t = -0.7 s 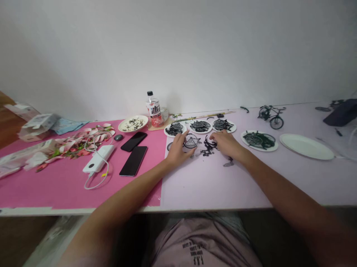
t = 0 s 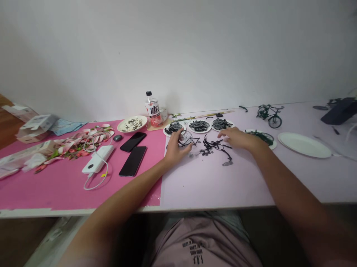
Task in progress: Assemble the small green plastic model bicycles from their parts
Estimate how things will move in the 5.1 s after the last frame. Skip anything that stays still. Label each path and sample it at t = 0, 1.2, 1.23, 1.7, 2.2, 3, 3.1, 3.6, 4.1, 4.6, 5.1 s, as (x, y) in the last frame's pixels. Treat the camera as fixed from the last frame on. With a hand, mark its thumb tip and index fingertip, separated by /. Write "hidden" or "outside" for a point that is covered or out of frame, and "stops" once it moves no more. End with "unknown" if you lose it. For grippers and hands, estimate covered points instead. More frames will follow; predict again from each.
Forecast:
spoked model bicycle wheel: (185, 139) (189, 140) (189, 140) (172, 132) (178, 135) (181, 138) (180, 138) (182, 140) (184, 141) (190, 144) (191, 145)
left hand: (190, 144)/(184, 129) (194, 146)/(187, 131) (194, 146)/(187, 131) (177, 134)/(172, 123) (183, 144)/(180, 128) (185, 146)/(181, 131) (185, 146)/(181, 131) (187, 148)/(183, 133) (188, 150)/(185, 134) (192, 152)/(192, 136) (191, 153)/(194, 138)

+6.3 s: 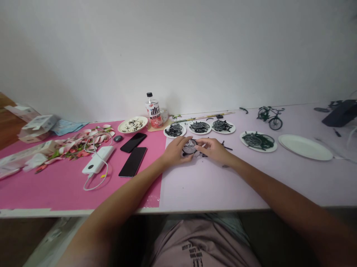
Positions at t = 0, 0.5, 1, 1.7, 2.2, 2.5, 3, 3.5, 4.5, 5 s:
spoked model bicycle wheel: (190, 146) (190, 146) (190, 146) (190, 147) (192, 146) (191, 146) (190, 146) (189, 147) (171, 137) (174, 145)
left hand: (192, 156)/(193, 138) (192, 156)/(193, 139) (192, 156)/(193, 139) (196, 156)/(193, 139) (196, 156)/(194, 138) (197, 155)/(193, 138) (195, 154)/(193, 137) (192, 156)/(192, 139) (178, 140)/(172, 133) (181, 148)/(175, 144)

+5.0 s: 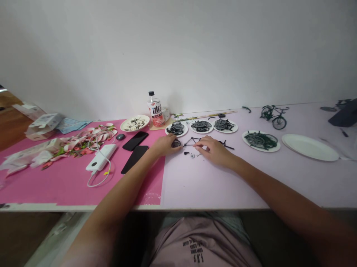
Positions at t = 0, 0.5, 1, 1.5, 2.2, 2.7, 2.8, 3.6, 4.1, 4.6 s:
model bicycle frame: (191, 142) (191, 142) (191, 142) (191, 142) (192, 142) (214, 128) (216, 128) (223, 135) (225, 142) (224, 143)
right hand: (197, 147)/(193, 148) (196, 155)/(193, 149) (195, 154)/(193, 149) (195, 151)/(193, 150) (198, 146)/(197, 147) (209, 130)/(210, 127) (210, 128)/(211, 128) (219, 137)/(217, 136) (220, 143)/(225, 142) (221, 143)/(225, 143)

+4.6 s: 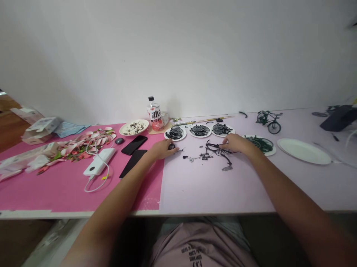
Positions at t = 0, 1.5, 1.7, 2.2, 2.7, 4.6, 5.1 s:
spoked model bicycle wheel: (171, 146) (179, 148) stops
model bicycle frame: (222, 148) (216, 141) (205, 143) (198, 148) (198, 149) stops
left hand: (180, 148)/(173, 146) (185, 150)/(181, 144) (187, 148)/(185, 145) (203, 161)/(194, 165) (197, 153)/(193, 158) unknown
right hand: (219, 148)/(223, 148) (215, 142)/(215, 142) (208, 147)/(205, 145) (196, 149)/(198, 150) (197, 152)/(196, 149) (197, 144)/(198, 149) (196, 145)/(198, 150)

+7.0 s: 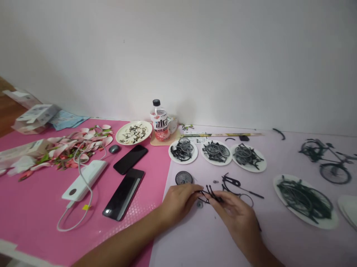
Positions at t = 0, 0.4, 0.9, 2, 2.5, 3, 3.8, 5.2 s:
model bicycle frame: (206, 195) (210, 196) (213, 199) (212, 194) (208, 192) (209, 195) (211, 197) (211, 201)
left hand: (199, 194)/(202, 189) (201, 197)/(203, 189) (206, 205)/(204, 201) (204, 200)/(201, 200) (200, 201)/(199, 199) (197, 204)/(200, 202) (206, 208)/(207, 207) (215, 216)/(210, 197)
right hand: (210, 200)/(211, 195) (212, 202)/(218, 198) (214, 199)/(221, 196) (223, 192)/(227, 194) (219, 193)/(223, 191) (225, 199)/(222, 197) (220, 200)/(214, 193) (209, 222)/(212, 205)

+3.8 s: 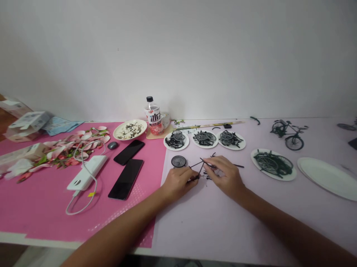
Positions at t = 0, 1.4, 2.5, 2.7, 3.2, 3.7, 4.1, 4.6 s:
model bicycle frame: (200, 167) (199, 168) (190, 161) (190, 161) (191, 161) (193, 160) (196, 154) (189, 153)
left hand: (197, 177)/(198, 177) (203, 177)/(199, 168) (195, 165)/(195, 159) (194, 165)/(195, 159) (197, 170)/(199, 164) (200, 173)/(201, 169) (203, 164)/(201, 161) (198, 160)/(197, 158)
right hand: (207, 167)/(201, 162) (198, 182)/(199, 166) (210, 162)/(203, 161) (207, 166)/(202, 165) (208, 164)/(207, 163) (208, 165)/(207, 162) (215, 157)/(211, 153) (211, 161)/(208, 157)

